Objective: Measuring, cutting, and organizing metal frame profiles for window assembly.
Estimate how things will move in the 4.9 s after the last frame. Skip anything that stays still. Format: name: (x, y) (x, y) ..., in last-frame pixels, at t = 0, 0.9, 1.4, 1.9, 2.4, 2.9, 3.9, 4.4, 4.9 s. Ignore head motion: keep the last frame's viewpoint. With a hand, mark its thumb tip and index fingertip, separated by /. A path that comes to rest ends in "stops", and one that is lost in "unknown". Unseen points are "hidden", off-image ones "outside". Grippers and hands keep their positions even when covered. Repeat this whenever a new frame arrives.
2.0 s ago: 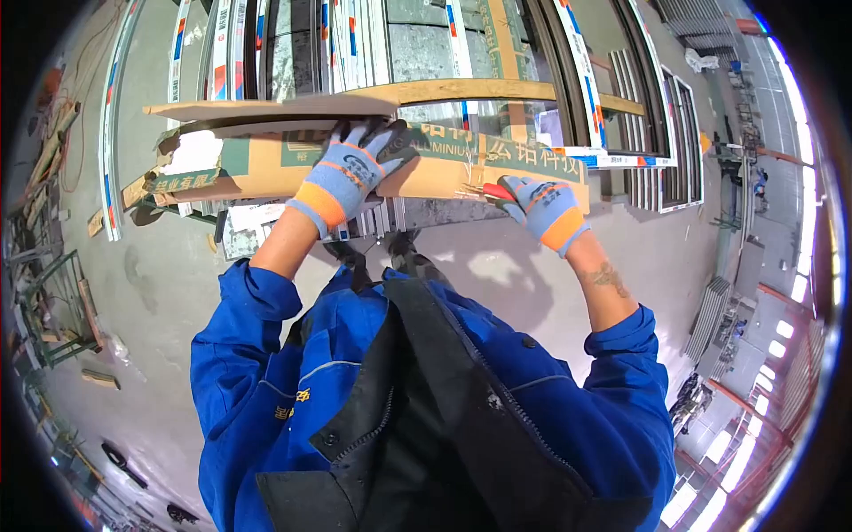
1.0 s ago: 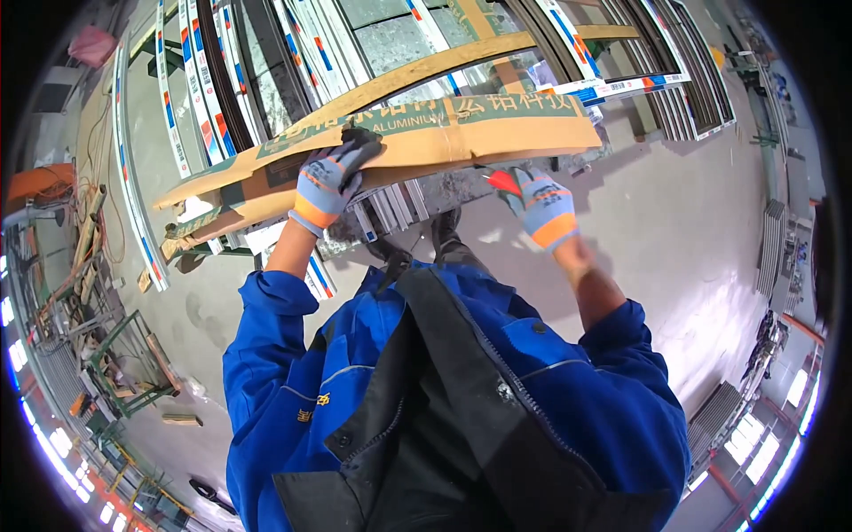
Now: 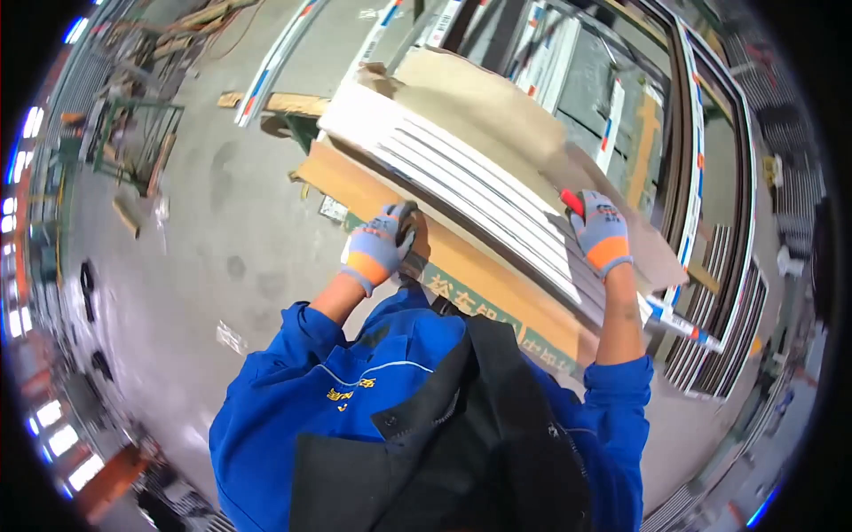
brown cardboard wrapper with green print: (453, 253) (483, 217) (465, 259) stops
red utility knife: (571, 202) (394, 106) (382, 121) (384, 118) (365, 119) (373, 123) (532, 247) (574, 392) (605, 314)
left hand: (413, 230)/(408, 206) (361, 136)/(332, 116) (365, 139)/(329, 118) (355, 141)/(325, 109) (339, 131)/(366, 85) (337, 130)/(369, 81) (326, 127)/(350, 82) (311, 129)/(339, 75) (315, 121)/(336, 72)
right hand: (573, 211)/(583, 195) (380, 117)/(396, 99) (370, 131)/(385, 114) (372, 126)/(387, 109) (361, 124)/(372, 116) (376, 125)/(387, 123) (526, 262)/(541, 240) (591, 382)/(586, 382) (620, 344)/(624, 344)

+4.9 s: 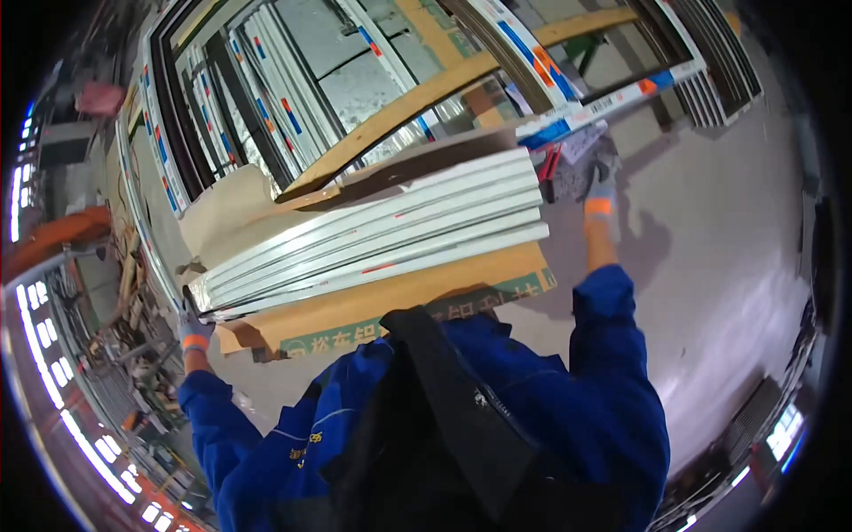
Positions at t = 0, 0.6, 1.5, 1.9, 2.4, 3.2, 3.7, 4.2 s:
bunch of white metal profiles: hidden hidden (235, 269) (247, 268) (250, 282) (234, 291) (263, 282) (263, 280)
bunch of white metal profiles: (373, 239) (326, 242) (309, 257) (309, 259) (298, 269) (297, 270) (328, 268) (343, 262)
left hand: (212, 315)/(185, 285) (218, 315)/(190, 285) (291, 293)/(265, 281) (292, 286)/(275, 276) (291, 268)/(281, 254) (290, 291)/(273, 275) (252, 286)/(252, 278) (266, 280)/(271, 277)
right hand: (593, 172)/(598, 166) (376, 260)/(337, 199) (372, 242)/(326, 182) (373, 247)/(331, 182) (375, 299)/(320, 226) (347, 321)/(330, 242) (390, 279)/(364, 231) (389, 261)/(343, 212)

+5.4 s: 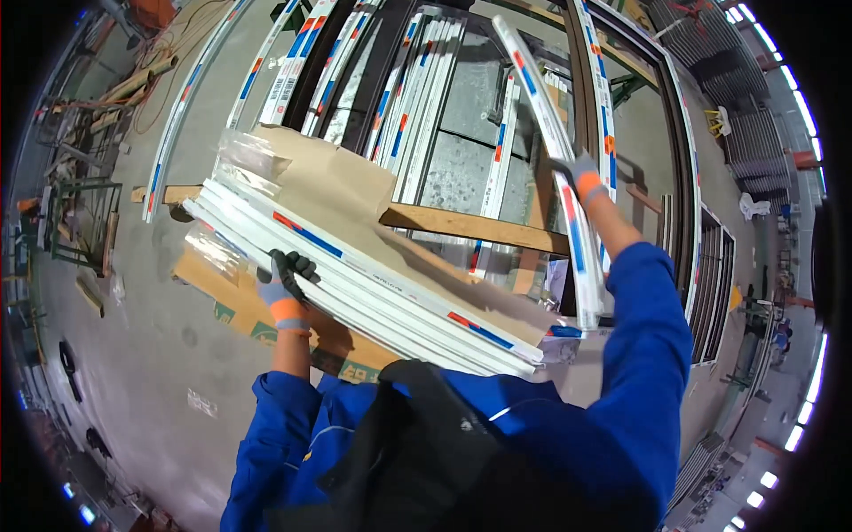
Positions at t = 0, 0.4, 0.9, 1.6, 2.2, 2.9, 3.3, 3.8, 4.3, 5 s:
bunch of white metal profiles: (559, 160) (491, 74) (489, 100) (496, 142) stops
single white metal profile: hidden hidden hidden (319, 242) (332, 231) (407, 193) (547, 98) (520, 130) (451, 147) (451, 147)
bunch of white metal profiles: (379, 279) (379, 279) (379, 279) (329, 271) (352, 278) (365, 253) (367, 273) (345, 289) (351, 271) (336, 253)
bunch of white metal profiles: (346, 306) (319, 311) (311, 309) (328, 294) (342, 296) (353, 282) (339, 304) (317, 319) (329, 311) (330, 296)
left hand: (276, 249)/(280, 255) (271, 260)/(277, 266) (273, 264)/(278, 265) (279, 252)/(293, 256) (252, 240)/(234, 235) (212, 189)/(214, 189) (194, 202)/(196, 204) (181, 239)/(178, 238) (189, 212)/(188, 215) (209, 201)/(185, 196)
right hand: (549, 169)/(567, 153) (495, 115)/(525, 92) (477, 159)/(508, 146) (406, 324)/(385, 269) (425, 296)/(433, 275) (508, 303)/(527, 281) (542, 115)/(565, 98) (481, 153)/(490, 158) (477, 143)/(476, 131) (406, 316)/(413, 269)

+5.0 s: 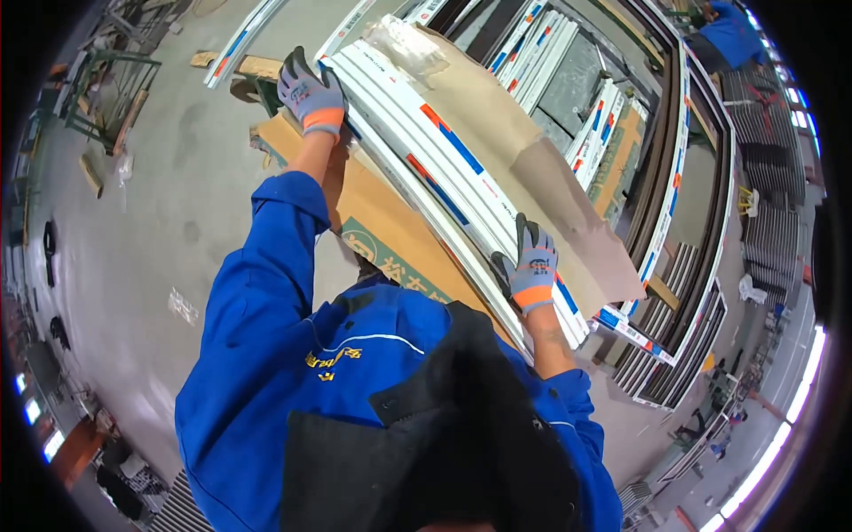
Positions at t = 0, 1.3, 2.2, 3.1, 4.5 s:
bunch of white metal profiles: (459, 173) (521, 228) (595, 85) (579, 122) (579, 122)
bunch of white metal profiles: (433, 213) (442, 221) (406, 226) (431, 229) (454, 188)
left hand: (336, 69)/(309, 53) (413, 205)/(427, 186) (389, 223)/(399, 190) (401, 221)/(414, 188) (389, 103)/(373, 78)
right hand: (501, 256)/(527, 215) (565, 339)/(575, 303) (579, 119)/(612, 126) (604, 153)/(610, 151) (499, 333)/(507, 316)

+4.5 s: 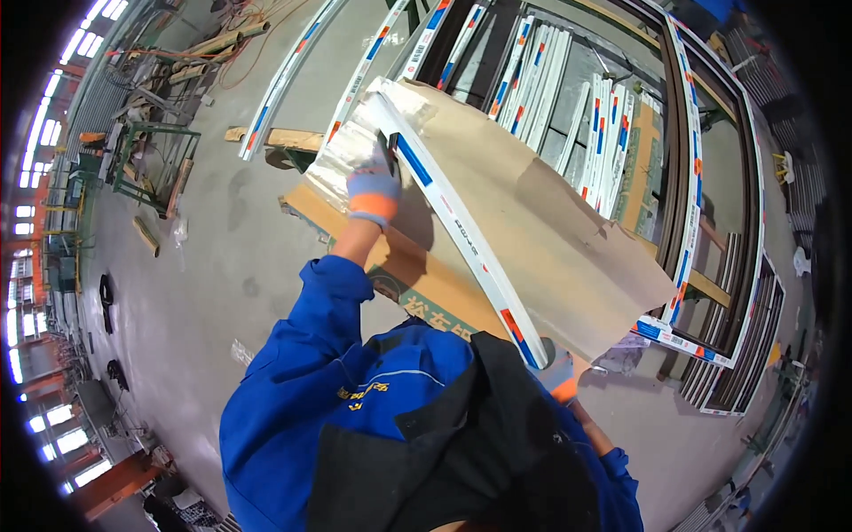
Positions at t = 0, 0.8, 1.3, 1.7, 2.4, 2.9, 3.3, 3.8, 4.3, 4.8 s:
brown cardboard wrapper with green print: (486, 226) (486, 226) (486, 226) (486, 226) (461, 238) (365, 310) (265, 311) (195, 315) (163, 315) (137, 290)
bunch of white metal profiles: (459, 226) (609, 63) (598, 97) (583, 143) (566, 147) (566, 147) hidden hidden hidden hidden
left hand: (394, 159)/(377, 139) (367, 177)/(359, 150) (372, 183)/(360, 150) (384, 175)/(364, 151) (406, 288)/(401, 280) (327, 329)/(328, 312) (263, 328)/(256, 321) (191, 315)/(195, 316) (160, 307)/(162, 312) (129, 291)/(131, 294)
right hand: (525, 361)/(535, 343) (679, 173)/(695, 153) (583, 153)/(596, 154) (586, 187)/(597, 191) (519, 234)/(516, 209) (374, 320)/(366, 291) (259, 339)/(248, 327) (191, 325)/(185, 313) (147, 313)/(143, 310) (118, 259)/(120, 252)

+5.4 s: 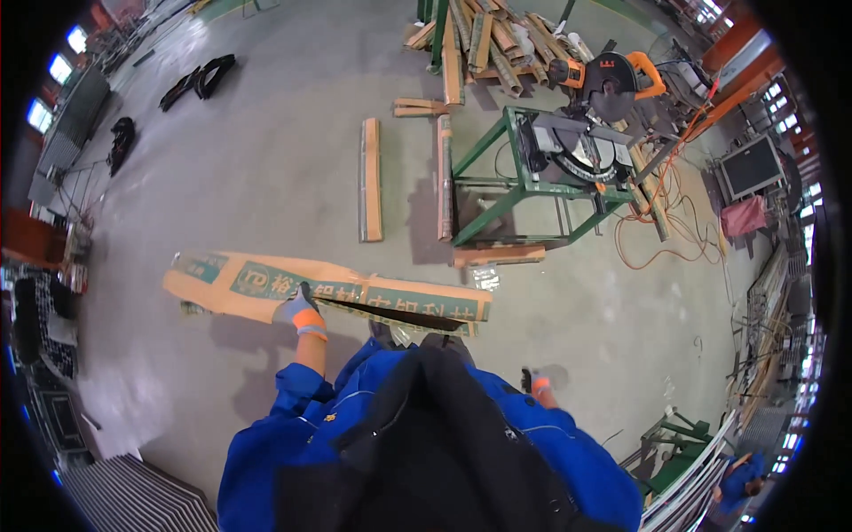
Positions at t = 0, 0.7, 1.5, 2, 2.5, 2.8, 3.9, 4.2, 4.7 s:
brown cardboard wrapper with green print: (333, 293) (412, 148) (479, 20) (496, 28) (496, 28) (496, 28) hidden hidden hidden
left hand: (304, 284)/(307, 288) (432, 133)/(421, 136) outside (393, 108)/(400, 108) (447, 196)/(450, 190) (474, 268)/(476, 261) (542, 468)/(539, 461) (542, 494)/(541, 489) outside
right hand: (529, 364)/(524, 371) (520, 281)/(511, 285) (497, 59)/(508, 67) (407, 279)/(395, 290) (354, 288)/(348, 290) (380, 389)/(376, 384) (420, 519)/(420, 513) outside outside

